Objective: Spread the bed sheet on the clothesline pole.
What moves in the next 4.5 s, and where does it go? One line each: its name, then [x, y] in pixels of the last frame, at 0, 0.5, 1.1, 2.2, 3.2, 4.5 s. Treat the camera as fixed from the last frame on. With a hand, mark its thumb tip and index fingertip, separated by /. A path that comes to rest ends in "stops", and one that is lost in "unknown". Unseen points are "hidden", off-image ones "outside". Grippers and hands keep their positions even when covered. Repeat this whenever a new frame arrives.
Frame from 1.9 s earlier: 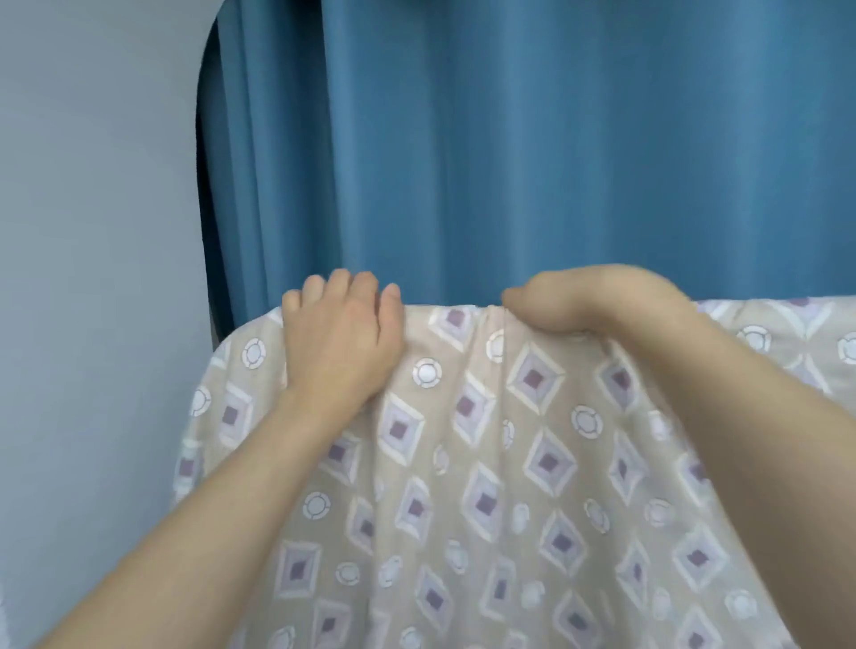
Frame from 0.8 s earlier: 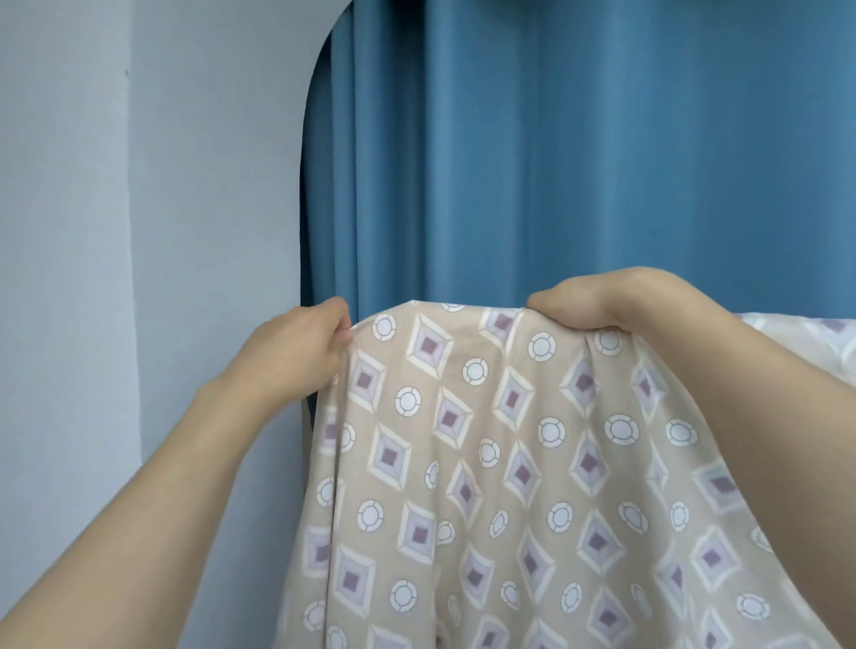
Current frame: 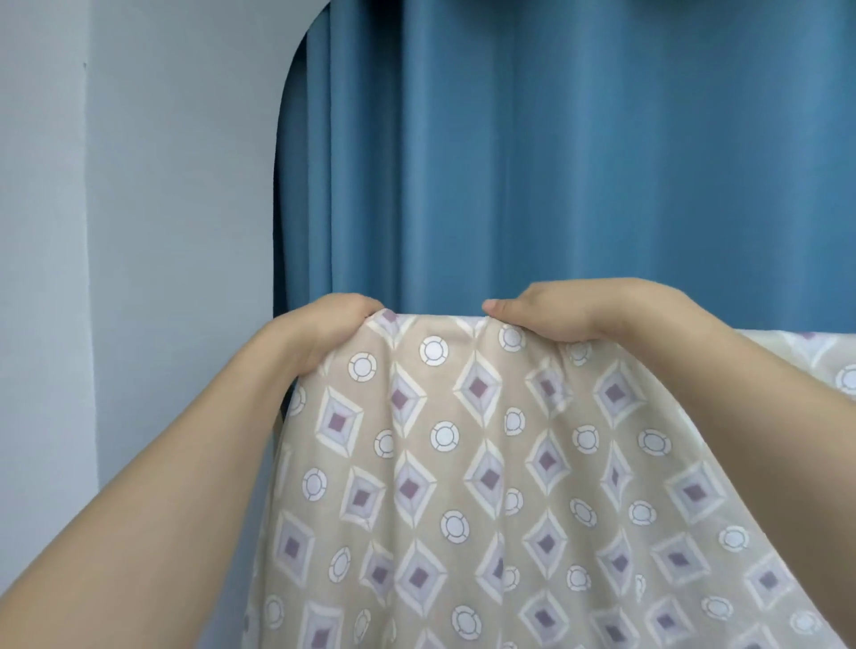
beige diamond-patterned bed sheet: [515, 482] [459, 515] [440, 526] [419, 560] [386, 602] [394, 562]
left hand: [389, 321]/[387, 337] [284, 425]/[294, 432] [303, 343]/[293, 364] outside/[284, 635] [203, 613]/[210, 613] [239, 516]/[236, 542]
right hand: [482, 300]/[509, 350] [398, 291]/[421, 341] [373, 297]/[425, 339] [279, 426]/[301, 432] [256, 476]/[290, 479] [278, 424]/[294, 384]

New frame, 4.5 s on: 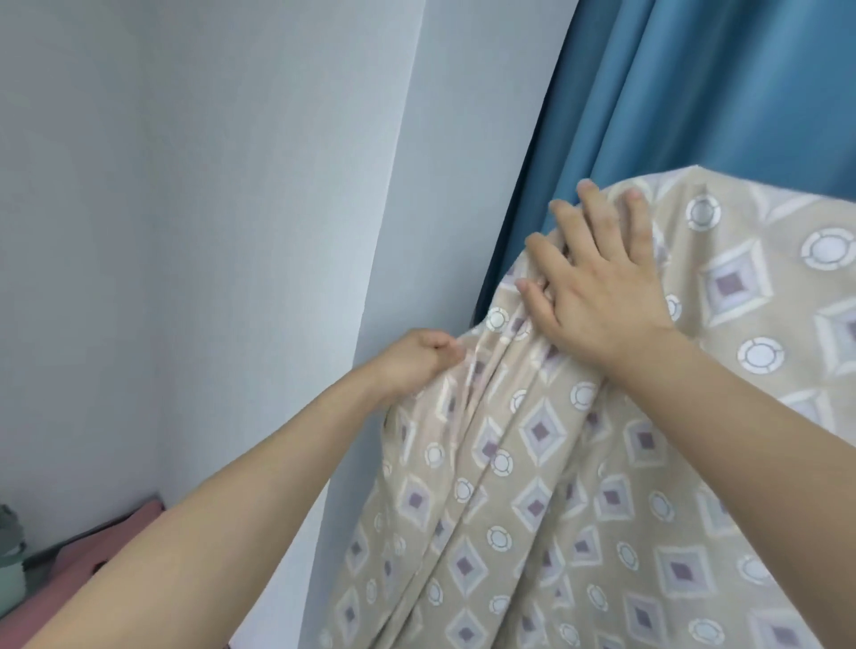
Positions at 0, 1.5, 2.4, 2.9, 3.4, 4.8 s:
beige diamond-patterned bed sheet: [595, 448] [675, 358] outside outside outside hidden
left hand: [462, 346]/[454, 366] [536, 111]/[539, 109] outside/[848, 192] outside outside unknown
right hand: [532, 275]/[552, 244] [762, 85]/[759, 123] outside outside unknown

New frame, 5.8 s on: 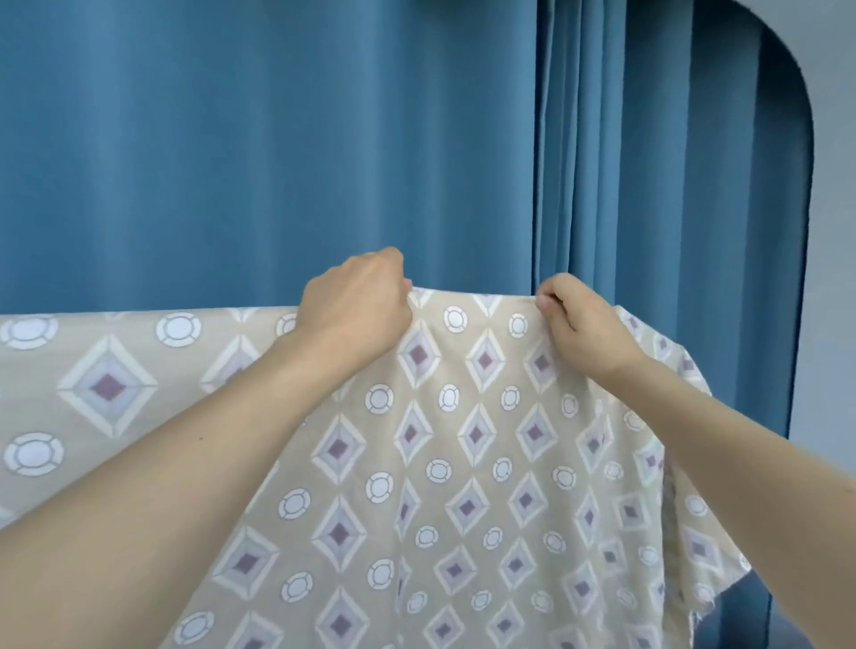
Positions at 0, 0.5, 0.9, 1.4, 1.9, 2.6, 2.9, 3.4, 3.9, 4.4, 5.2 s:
beige diamond-patterned bed sheet: [428, 468] [437, 471] [468, 468] [511, 463] [519, 452] [568, 492] [585, 482] [596, 497] [558, 471] [554, 466] [469, 462]
left hand: [399, 270]/[386, 283] [503, 325]/[479, 324] [556, 333]/[529, 321] [581, 296]/[578, 303] [582, 292]/[564, 315] [664, 338]/[651, 313] [644, 336]/[636, 337] [640, 324]/[646, 327] [633, 299]/[604, 304] [627, 299]/[587, 321] [477, 287]/[447, 317]
right hand: [546, 295]/[542, 307] [574, 286]/[575, 299] [652, 329]/[635, 330] [673, 346]/[670, 366] [670, 297]/[658, 309] [686, 459]/[675, 451] [765, 424]/[750, 428] [705, 417]/[707, 409] [702, 377]/[711, 389] [650, 321]/[655, 342] [564, 290]/[585, 323]

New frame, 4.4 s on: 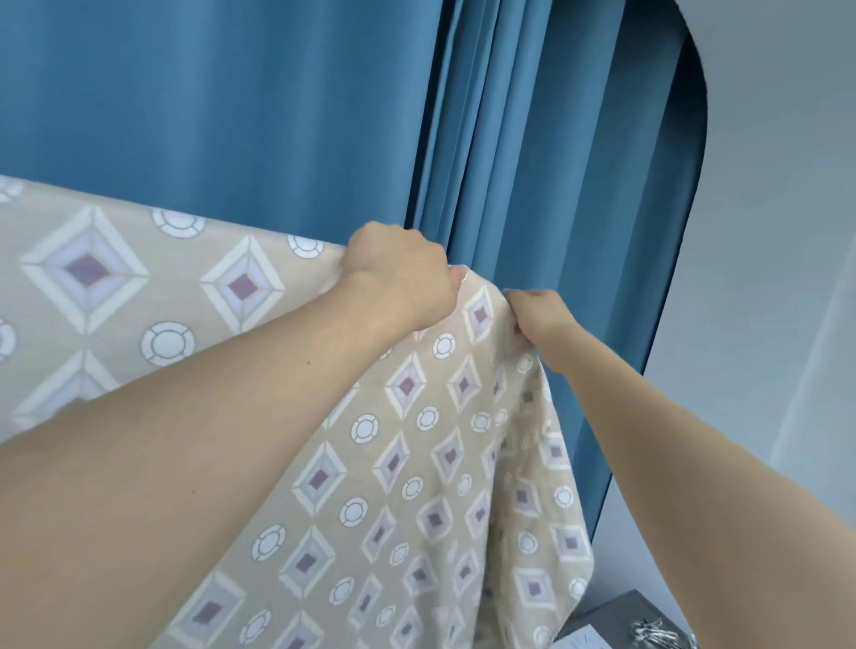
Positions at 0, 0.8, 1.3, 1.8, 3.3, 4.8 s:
beige diamond-patterned bed sheet: [354, 442] [192, 427] [76, 413] outside hidden hidden
left hand: [465, 253]/[419, 273] [234, 176]/[177, 211] [135, 141]/[89, 191] outside unknown
right hand: [502, 293]/[502, 317] [397, 228]/[412, 273] [251, 191]/[278, 250] [33, 132]/[70, 198] outside unknown

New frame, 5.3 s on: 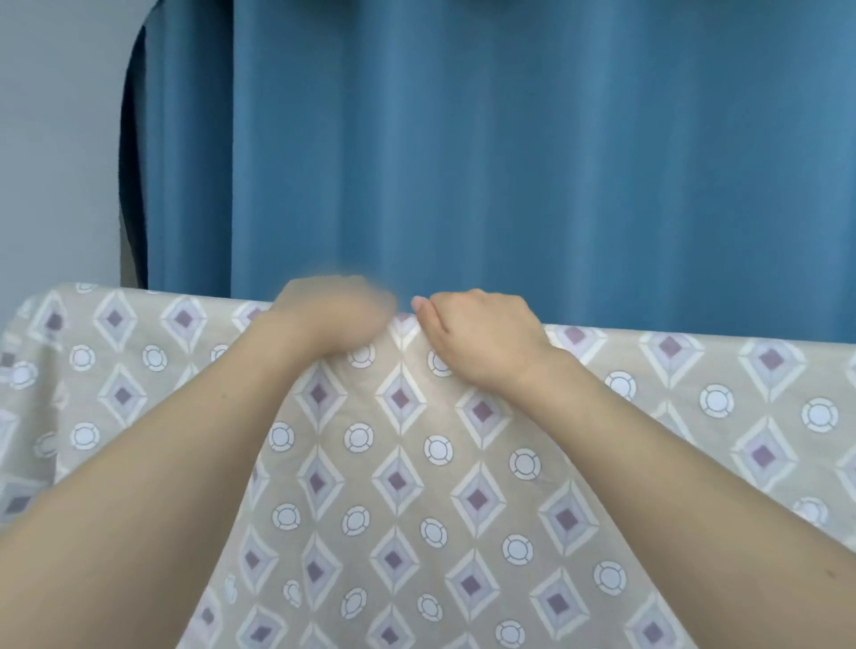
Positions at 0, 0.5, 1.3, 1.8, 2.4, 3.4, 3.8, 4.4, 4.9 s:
beige diamond-patterned bed sheet: [441, 475] [388, 452] [240, 431] [172, 439] [134, 440] [139, 432] [77, 446] [86, 452] [35, 476]
left hand: [371, 282]/[358, 312] [273, 275]/[250, 310] [223, 265]/[204, 300] [137, 259]/[124, 296] [75, 250]/[68, 298] [53, 282]/[95, 323] outside/[53, 435] [39, 347]/[37, 362] outside/[23, 494]
right hand: [420, 294]/[449, 337] [391, 287]/[410, 325] [245, 277]/[269, 319] [140, 269]/[167, 309] [104, 261]/[122, 302] [62, 264]/[92, 302] [64, 266]/[89, 302] [62, 263]/[86, 300] outside/[22, 335]

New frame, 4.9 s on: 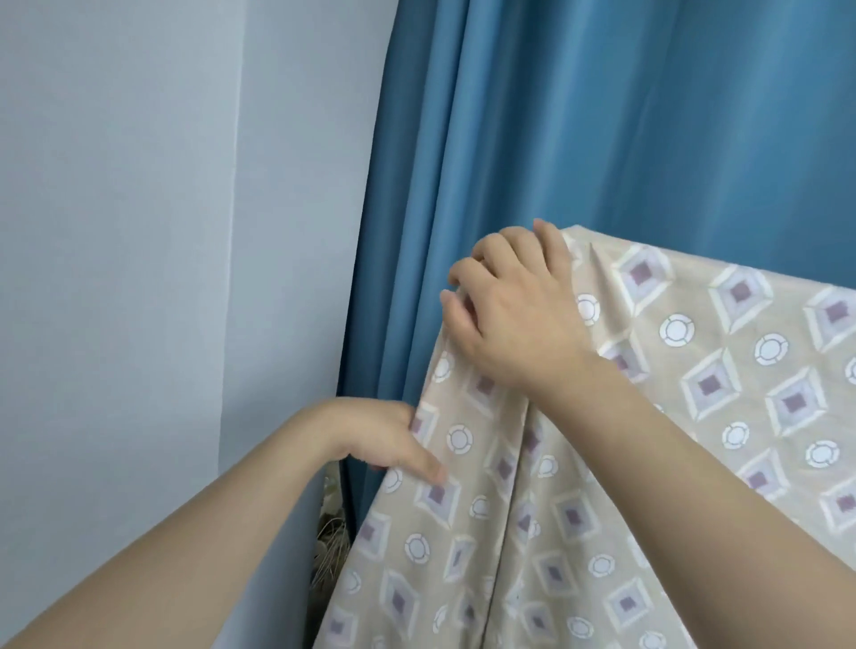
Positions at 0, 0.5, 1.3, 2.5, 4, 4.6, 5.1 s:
beige diamond-patterned bed sheet: [575, 468] [522, 507] [471, 537] [610, 436] [692, 425] [669, 411] [707, 431]
left hand: [446, 485]/[450, 469] [379, 448]/[372, 445] [302, 454]/[298, 446] [438, 297]/[434, 308] [555, 220]/[559, 236] [597, 210]/[560, 249] [659, 221]/[630, 246]
right hand: [455, 287]/[471, 289] [444, 353]/[442, 367] [428, 414]/[414, 415] [597, 232]/[594, 242] [704, 252]/[708, 261] [640, 223]/[652, 276] [723, 228]/[739, 279]

